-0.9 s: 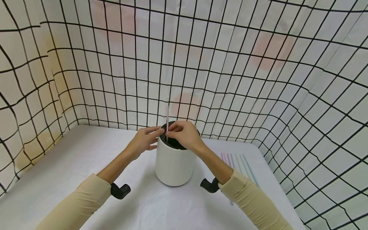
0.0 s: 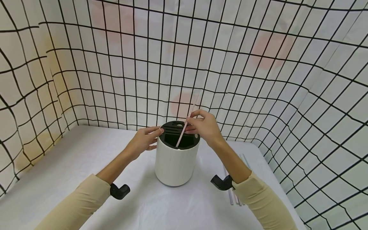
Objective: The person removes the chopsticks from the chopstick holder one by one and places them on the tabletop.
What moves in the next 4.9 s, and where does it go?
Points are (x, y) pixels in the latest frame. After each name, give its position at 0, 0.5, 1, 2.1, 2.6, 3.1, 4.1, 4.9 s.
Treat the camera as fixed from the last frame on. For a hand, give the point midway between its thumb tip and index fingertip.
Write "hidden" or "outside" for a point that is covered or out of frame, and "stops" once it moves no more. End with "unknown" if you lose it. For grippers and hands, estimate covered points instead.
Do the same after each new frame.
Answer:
pink chopstick: (186, 123) (201, 118) (223, 113) (225, 161) (225, 173) (223, 177) (223, 178) (220, 178)
right hand: (190, 118) (211, 106) (229, 106) (226, 147) (226, 157) (224, 163) (224, 166) (227, 165)

